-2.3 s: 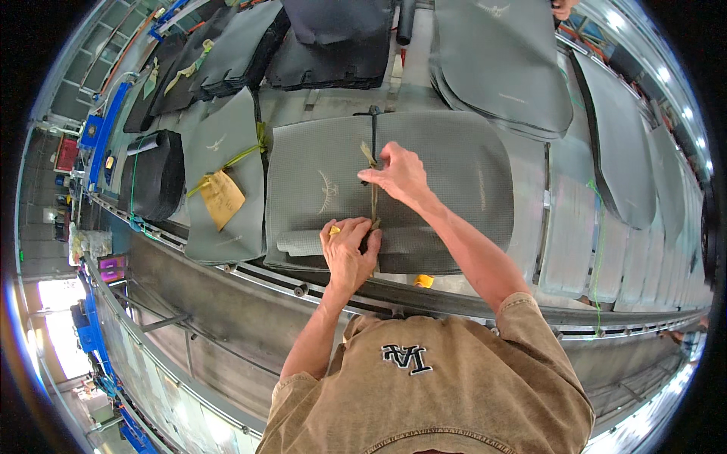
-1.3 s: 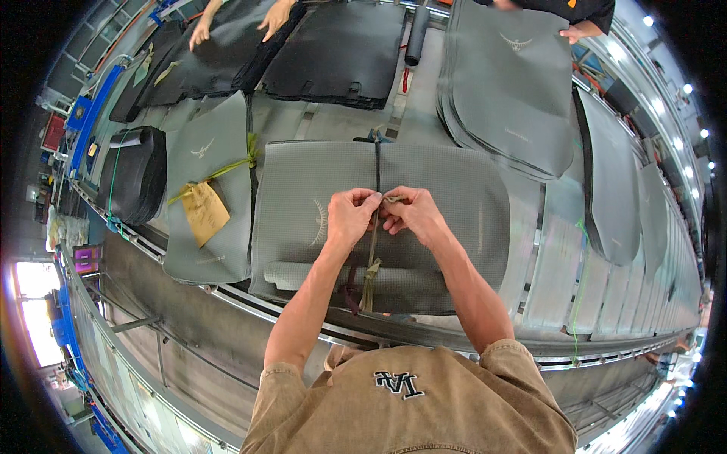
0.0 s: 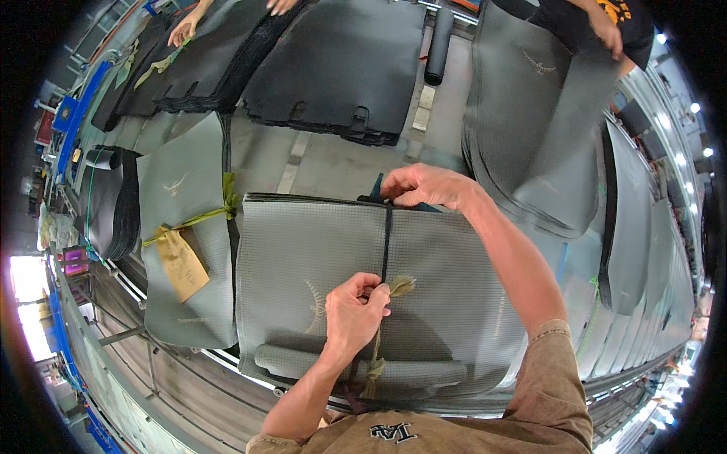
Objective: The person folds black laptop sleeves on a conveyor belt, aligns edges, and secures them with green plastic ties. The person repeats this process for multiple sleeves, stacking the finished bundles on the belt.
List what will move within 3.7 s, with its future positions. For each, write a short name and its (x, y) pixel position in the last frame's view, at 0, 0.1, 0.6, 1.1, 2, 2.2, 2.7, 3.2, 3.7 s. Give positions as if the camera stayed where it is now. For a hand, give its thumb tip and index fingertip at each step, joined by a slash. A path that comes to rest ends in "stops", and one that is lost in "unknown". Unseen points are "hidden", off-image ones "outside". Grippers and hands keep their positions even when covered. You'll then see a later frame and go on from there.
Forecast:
knotted black and olive fabric tie: (384, 278) (384, 278) (387, 274) (398, 266) (420, 274) (421, 277) (400, 277) (396, 283) (410, 280)
blue fabric piece: (386, 195) (386, 195) (386, 195) (386, 195) (386, 195) (386, 195) (394, 173) (380, 172) (362, 169)
left hand: (384, 285)/(384, 285) (384, 285)/(384, 285) (384, 285)/(385, 285) (393, 283)/(402, 287) (418, 324)/(420, 332) (416, 330)/(417, 339) (390, 327)/(393, 332) (385, 329)/(387, 332) (400, 328)/(403, 330)
right hand: (394, 202)/(389, 200) (394, 204)/(388, 200) (447, 112)/(445, 109) (411, 232)/(396, 224) (384, 192)/(407, 192) (385, 176)/(399, 182) (402, 173)/(410, 165) (387, 120)/(389, 90) (394, 190)/(399, 197)

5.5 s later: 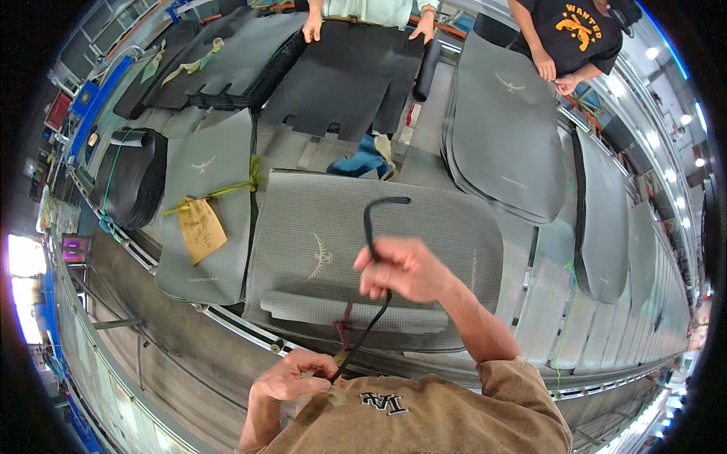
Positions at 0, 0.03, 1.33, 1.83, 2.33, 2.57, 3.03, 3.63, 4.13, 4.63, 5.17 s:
knotted black and olive fabric tie: (369, 327) (367, 329) (269, 371) (328, 356) stops
rolled gray sheet with maroon tie: (352, 316) (352, 316) (450, 276) (582, 347) (576, 353) stops
left hand: (327, 384)/(334, 378) (324, 385)/(330, 379) (231, 355)/(232, 359) (215, 340)/(200, 341) (230, 297)/(216, 290) (259, 292)/(245, 280) (269, 294)/(250, 287) (291, 296)/(283, 270) (272, 312)/(265, 288) (267, 292)/(247, 279) (265, 278)/(256, 270)
right hand: (370, 265)/(365, 260) (365, 284)/(360, 276) (474, 338)/(483, 310) (570, 347)/(571, 356) (489, 295)/(501, 286) (480, 287)/(498, 277) (481, 286)/(491, 284) (480, 284)/(493, 280) (480, 286)/(492, 281) (482, 285)/(494, 281) (480, 286)/(501, 279)

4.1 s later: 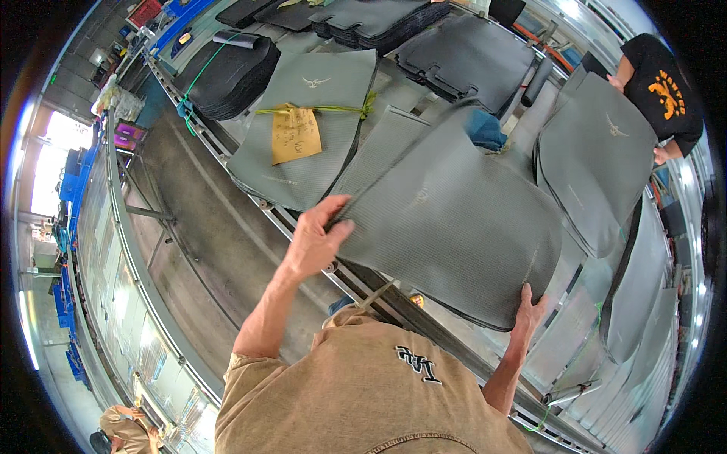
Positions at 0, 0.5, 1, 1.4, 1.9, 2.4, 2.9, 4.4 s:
stack of gray textured fabric panels: (454, 221) (450, 216) (453, 217) (454, 215) (468, 217) (451, 215) (452, 216) (435, 224)
left hand: (352, 226)/(353, 202) (342, 213)/(324, 196) (346, 199)/(335, 192) (367, 192)/(362, 173) (422, 178)/(419, 153) (349, 203)/(333, 183) (353, 193)/(336, 177) (339, 197)/(336, 187)

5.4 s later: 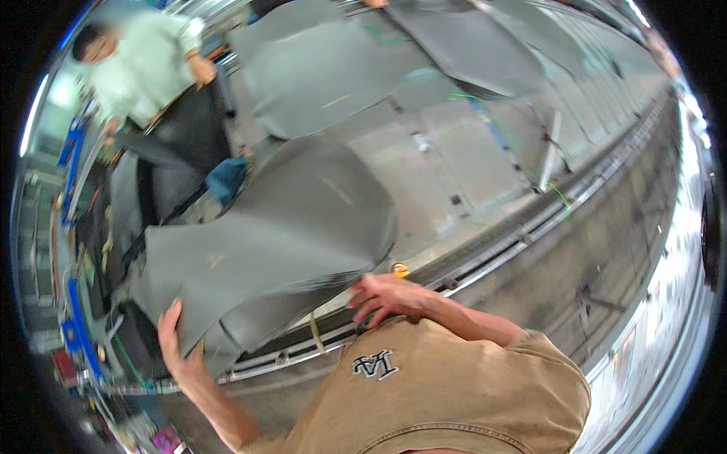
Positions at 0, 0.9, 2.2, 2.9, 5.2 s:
knotted black and olive fabric tie: (317, 334) (317, 334) (317, 334) (224, 182) (429, 69)
stack of gray textured fabric panels: (278, 244) (295, 254) (293, 246) (295, 251) (317, 208)
blue fabric piece: (226, 179) (226, 179) (228, 180) (217, 153) hidden
left hand: (199, 327)/(179, 305) (241, 339)/(237, 334) (250, 337)/(243, 326) (251, 340)/(244, 329) (249, 128)/(248, 128)
right hand: (366, 272)/(354, 291) (378, 305)/(373, 306) (249, 156)/(256, 153) (231, 134)/(231, 136) unknown

